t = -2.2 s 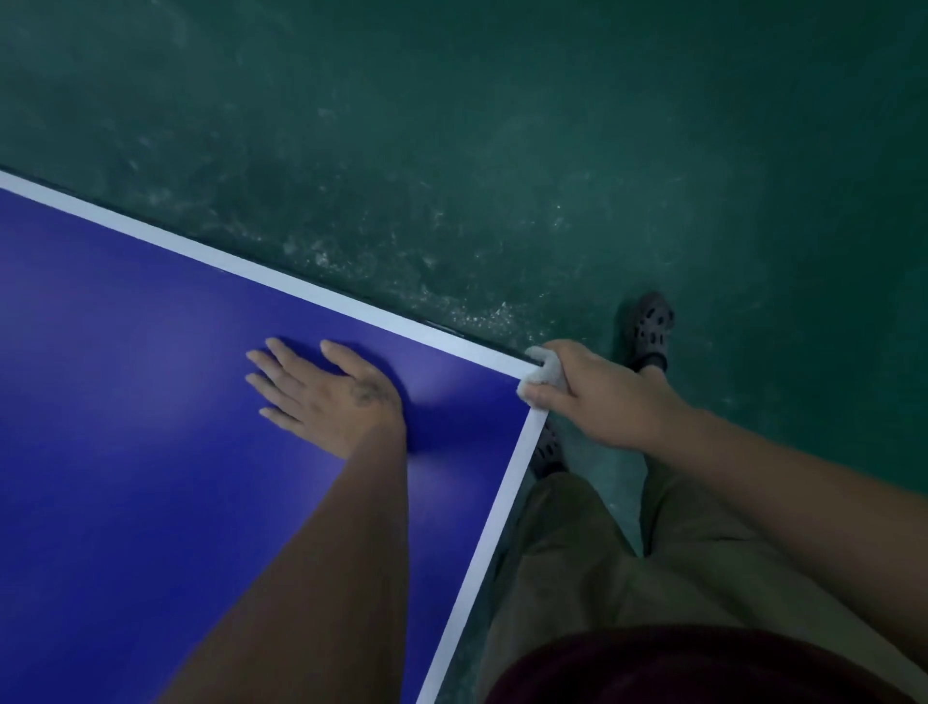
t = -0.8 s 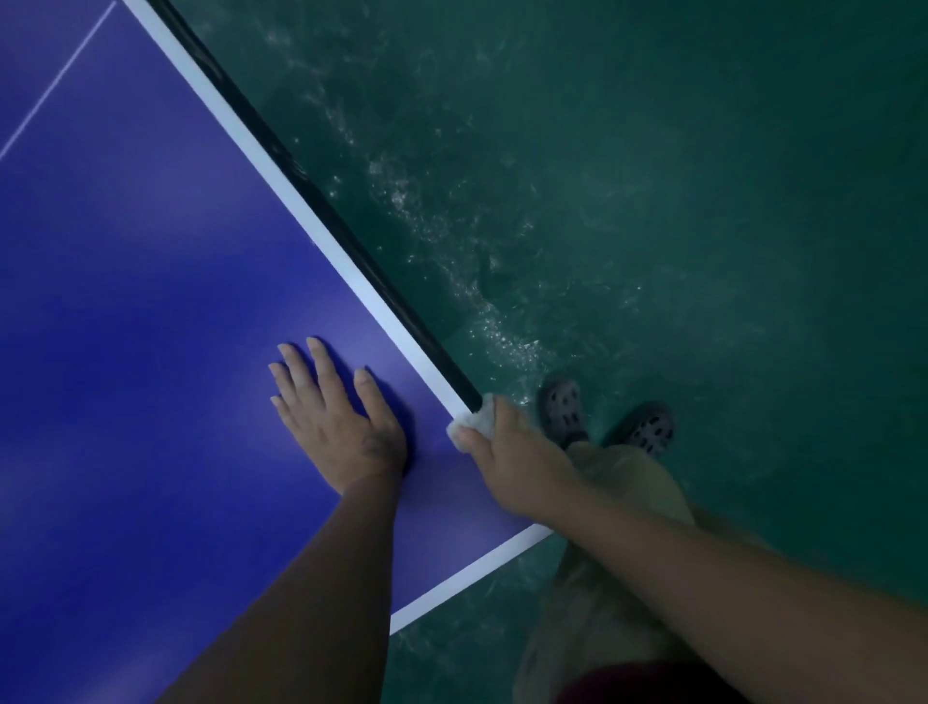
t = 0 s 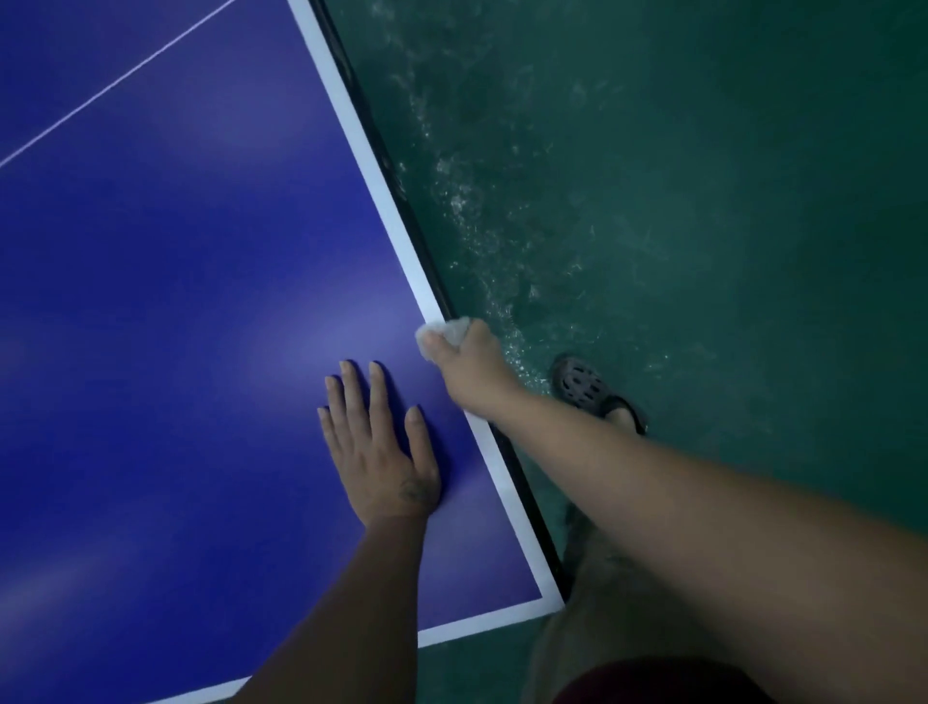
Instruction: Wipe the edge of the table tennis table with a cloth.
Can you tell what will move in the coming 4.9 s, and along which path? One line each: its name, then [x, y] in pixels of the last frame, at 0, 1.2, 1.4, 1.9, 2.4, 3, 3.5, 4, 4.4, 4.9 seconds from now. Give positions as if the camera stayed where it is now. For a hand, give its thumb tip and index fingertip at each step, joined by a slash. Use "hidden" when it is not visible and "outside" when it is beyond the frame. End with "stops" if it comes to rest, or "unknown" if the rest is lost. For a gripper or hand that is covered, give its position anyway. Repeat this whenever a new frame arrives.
small white cloth: [447, 332] [421, 283] [387, 203] [387, 198] [361, 140] [330, 68] outside outside outside outside
left hand: [403, 410]/[363, 369] [389, 398]/[356, 364] [325, 282]/[303, 255] [273, 89]/[227, 68] [276, 103]/[231, 74] [277, 114]/[233, 83] [276, 115]/[235, 86] [276, 109]/[240, 90] [263, 89]/[231, 82] outside
right hand: [419, 335]/[435, 362] [404, 285]/[422, 278] [367, 203]/[390, 225] [364, 191]/[405, 186] [338, 128]/[382, 116] [307, 54]/[349, 44] outside outside outside outside

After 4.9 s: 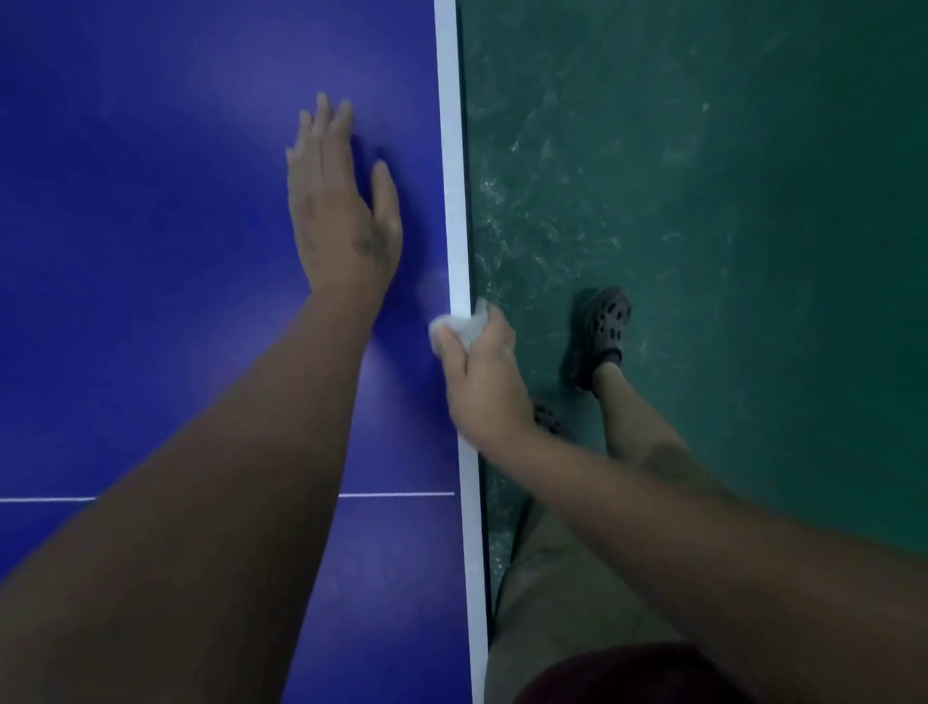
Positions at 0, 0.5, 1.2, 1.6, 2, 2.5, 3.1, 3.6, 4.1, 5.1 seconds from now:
small white cloth: [463, 328] [459, 248] [459, 170] [458, 143] outside [448, 53] outside outside outside outside
left hand: [365, 160]/[332, 109] [373, 108]/[347, 62] [373, 118]/[346, 67] [372, 117]/[344, 63] [372, 118]/[347, 69] outside outside outside outside outside
right hand: [443, 324]/[484, 298] [441, 233]/[475, 240] [440, 152]/[475, 161] [433, 123]/[477, 127] outside/[439, 50] [426, 22]/[470, 50] outside outside outside outside

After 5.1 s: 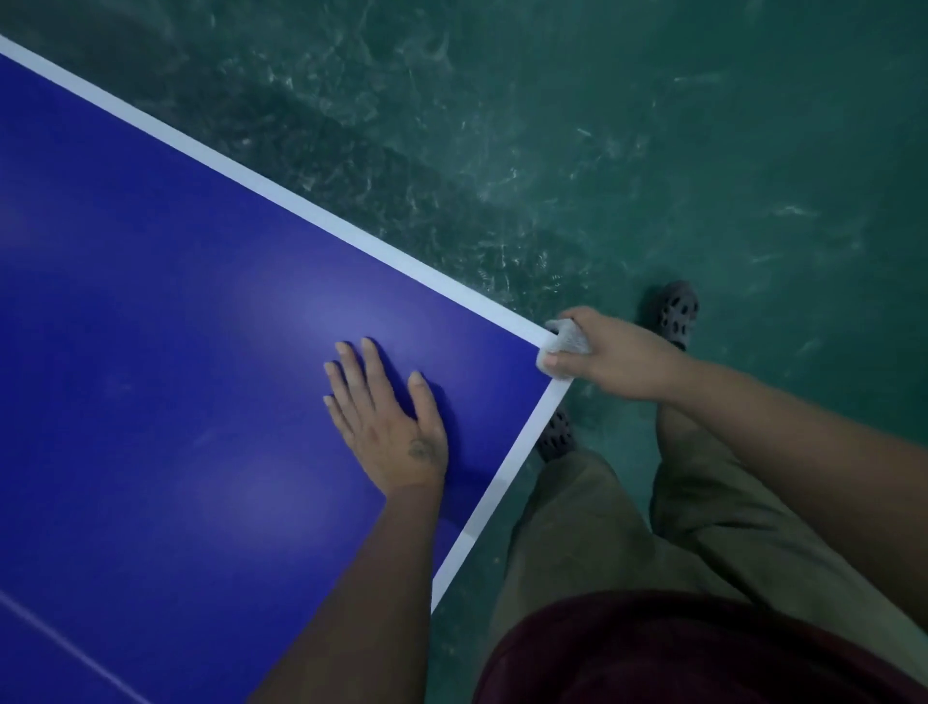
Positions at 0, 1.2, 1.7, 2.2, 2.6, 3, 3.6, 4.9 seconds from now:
small white cloth: [564, 341] [467, 296] [447, 287] [364, 241] [371, 243] [388, 252] [365, 241] [204, 153]
left hand: [404, 377]/[356, 346] [356, 322]/[314, 307] [352, 327]/[311, 310] [352, 325]/[310, 310] [356, 328]/[311, 312] [353, 329]/[310, 312] [341, 319]/[299, 310] [130, 193]/[88, 193]
right hand: [541, 358]/[554, 323] [447, 300]/[468, 280] [419, 297]/[445, 268] [341, 251]/[367, 235] [342, 251]/[373, 234] [357, 263]/[386, 237] [335, 249]/[359, 217] [169, 152]/[211, 135]

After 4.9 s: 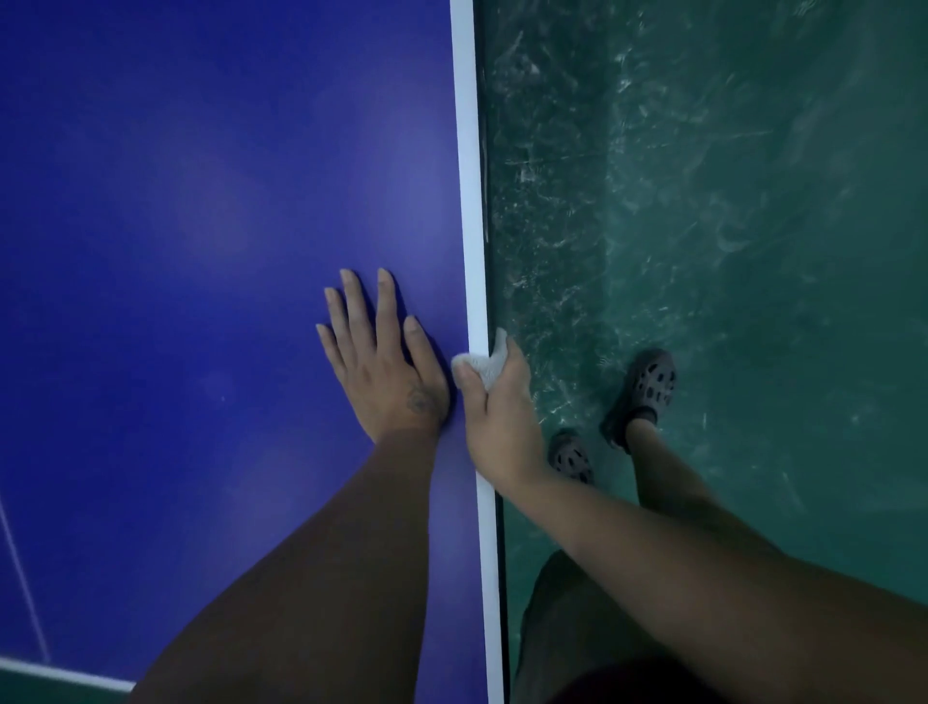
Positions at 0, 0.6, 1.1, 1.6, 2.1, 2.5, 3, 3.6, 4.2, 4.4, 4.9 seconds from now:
small white cloth: [484, 366] [480, 295] [493, 247] [551, 391] [562, 524] [470, 577] [377, 577] [235, 474] [286, 487] [370, 586] [267, 395]
left hand: [399, 321]/[371, 275] [398, 320]/[369, 276] [399, 319]/[370, 276] [400, 320]/[374, 282] [515, 512]/[473, 459] [439, 579]/[380, 557] [378, 581]/[337, 585] [238, 480]/[200, 482] [300, 491]/[241, 490] [386, 593]/[325, 585] [281, 397]/[223, 399]
right hand: [464, 357]/[508, 327] [457, 287]/[505, 260] [466, 243]/[496, 212] [591, 359]/[549, 355] [561, 516]/[543, 478] [489, 564]/[480, 564] [402, 570]/[389, 548] [446, 449]/[414, 407] [445, 423]/[415, 372] [448, 422]/[419, 371] [441, 406]/[417, 350]

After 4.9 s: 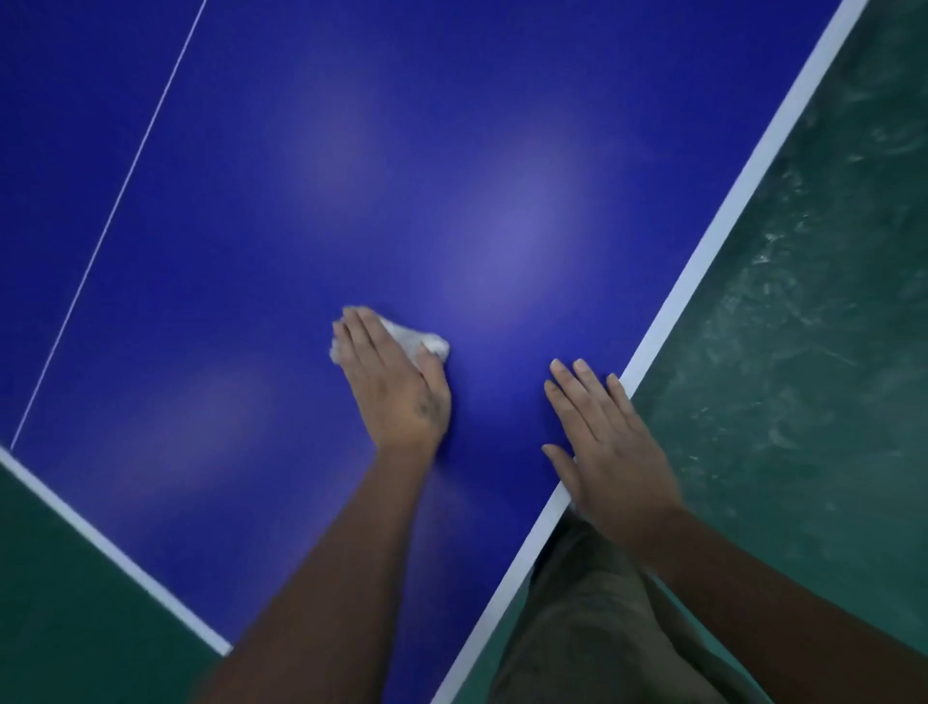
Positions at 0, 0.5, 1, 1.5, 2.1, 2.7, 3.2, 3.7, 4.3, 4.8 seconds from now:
small white cloth: [399, 338] [604, 136] [700, 290] [753, 356] [657, 341] [681, 295] [718, 233] [781, 123] [818, 51] outside
left hand: [412, 347]/[360, 319] [621, 152]/[592, 86] [703, 311]/[688, 238] [746, 388]/[754, 335] [661, 176]/[635, 127] [652, 176]/[631, 128] [649, 179]/[632, 128] [643, 182]/[627, 133] [654, 171]/[631, 125] outside
right hand: [552, 438]/[557, 380] [619, 406]/[643, 351] [682, 349]/[662, 335] [791, 354]/[718, 331] [660, 340]/[684, 326] [680, 287]/[705, 279] [718, 224]/[748, 219] [780, 111]/[800, 120] [825, 38]/[832, 57] outside

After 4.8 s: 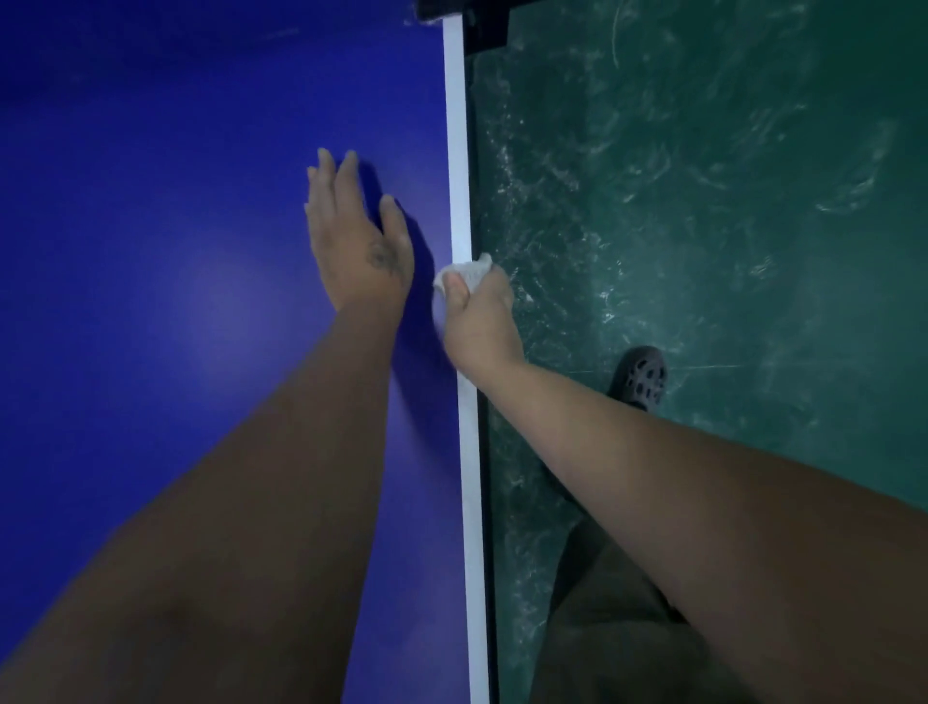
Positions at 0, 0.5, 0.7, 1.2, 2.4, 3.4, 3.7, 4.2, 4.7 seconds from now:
small white cloth: [465, 274] [467, 261] [462, 152] [463, 114] [469, 132] [884, 117] outside outside outside
left hand: [375, 197]/[344, 161] [375, 170]/[344, 132] [376, 175]/[344, 134] [373, 168]/[344, 129] [372, 172]/[343, 133] [552, 221]/[529, 186] [717, 89]/[706, 9] outside outside
right hand: [458, 273]/[479, 270] [456, 257]/[490, 241] [450, 142]/[484, 136] [453, 104]/[483, 102] [460, 140]/[480, 123] [855, 138]/[874, 109] outside outside outside

